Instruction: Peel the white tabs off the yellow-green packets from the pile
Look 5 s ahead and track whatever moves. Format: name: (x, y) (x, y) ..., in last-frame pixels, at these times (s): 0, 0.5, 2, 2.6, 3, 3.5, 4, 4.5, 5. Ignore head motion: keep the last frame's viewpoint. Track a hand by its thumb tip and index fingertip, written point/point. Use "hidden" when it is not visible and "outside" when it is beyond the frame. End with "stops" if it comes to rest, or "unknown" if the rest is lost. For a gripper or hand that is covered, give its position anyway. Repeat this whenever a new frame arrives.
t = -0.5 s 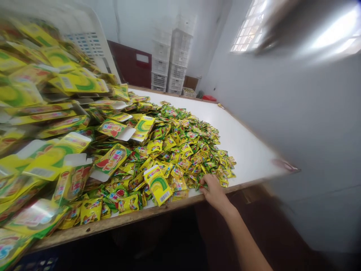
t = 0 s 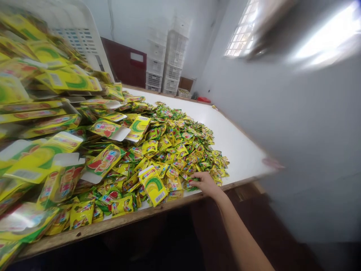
yellow-green carton: (153, 186) (153, 186) (153, 186) (153, 186) (153, 186) (159, 202) (158, 223) (154, 270) outside
bunch of yellow-green sachets: (193, 183) (195, 185) (174, 217) (176, 211) (178, 210) (193, 199) (170, 212) (158, 251) hidden
right hand: (191, 181)/(192, 181) (193, 187)/(196, 181) (181, 214)/(183, 211) (174, 216)/(174, 207) (177, 209)/(177, 209) (191, 198)/(190, 200) (166, 214)/(167, 215) (159, 266)/(158, 258) (162, 246)/(160, 243)

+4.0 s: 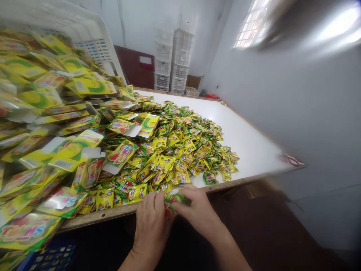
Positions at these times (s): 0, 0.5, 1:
yellow-green carton: (168, 209) (164, 247) (161, 248)
bunch of yellow-green sachets: (178, 200) (169, 233) hidden
left hand: (172, 208)/(167, 196) (174, 246)/(173, 233) (165, 232)/(172, 221)
right hand: (175, 202)/(176, 203) (169, 245)/(168, 238) (172, 229)/(170, 226)

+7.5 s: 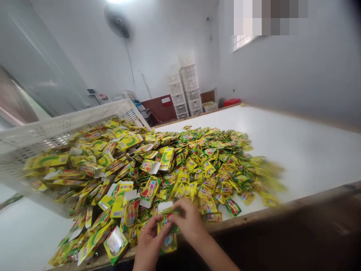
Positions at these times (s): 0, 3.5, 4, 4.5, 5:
yellow-green carton: (167, 232) outside hidden hidden hidden
yellow-green carton: (116, 244) (116, 244) (116, 244) (116, 244) (124, 254)
bunch of yellow-green sachets: hidden hidden (161, 224) (150, 229) (152, 225)
right hand: (173, 216)/(173, 208) outside (170, 219)/(165, 215) (161, 229)/(160, 230) (160, 226)/(155, 221)

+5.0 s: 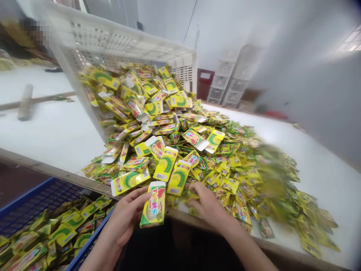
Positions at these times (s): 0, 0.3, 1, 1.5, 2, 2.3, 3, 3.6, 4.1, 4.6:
yellow-green carton: (154, 205) (187, 208) (200, 222) (200, 258) outside outside outside (191, 268) hidden hidden
bunch of yellow-green sachets: (191, 197) (212, 182) (208, 197) (211, 232) (192, 257) hidden hidden hidden hidden hidden
left hand: (154, 193)/(151, 187) (186, 198)/(183, 185) (197, 216)/(191, 198) (199, 247)/(196, 223) outside/(203, 256) outside/(203, 255) outside/(192, 253) unknown
right hand: (195, 201)/(191, 194) (211, 183)/(214, 177) (211, 205)/(206, 196) (210, 238)/(204, 234) (196, 261)/(192, 261) (196, 268)/outside outside/(194, 268) (193, 252)/(192, 252) (201, 215)/(201, 212) (211, 197)/(209, 186)

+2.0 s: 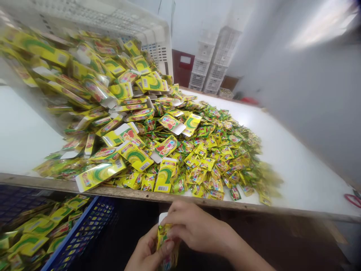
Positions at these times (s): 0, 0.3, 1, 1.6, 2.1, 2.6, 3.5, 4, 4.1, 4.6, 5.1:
yellow-green carton: (167, 247) (168, 247) (170, 254) (169, 239) hidden hidden hidden hidden hidden hidden hidden
yellow-green carton: (166, 175) (166, 175) (166, 175) (166, 175) (166, 175) (166, 175) (149, 189) (154, 176) (151, 178) (174, 213) (175, 229)
bunch of yellow-green sachets: hidden hidden hidden hidden hidden (182, 182) (177, 184) (173, 182) (172, 183) (179, 190) (180, 202)
left hand: (175, 240)/(180, 226) (176, 241)/(179, 226) (166, 244)/(169, 227) unknown
right hand: (172, 232)/(168, 232) (171, 238)/(169, 244) (171, 242)/(171, 238) (170, 226)/(170, 226) (178, 194)/(178, 191) (189, 177)/(188, 168) (179, 186)/(179, 179) (177, 190)/(174, 184) (179, 188)/(177, 183) (187, 191)/(181, 195) (184, 198)/(178, 195)

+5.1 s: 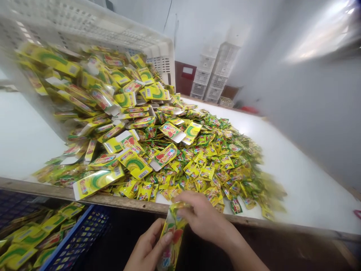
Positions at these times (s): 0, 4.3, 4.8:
bunch of yellow-green sachets: hidden (187, 172) (178, 195)
right hand: (182, 210)/(175, 207) (190, 173)/(189, 164) (181, 198)/(174, 189)

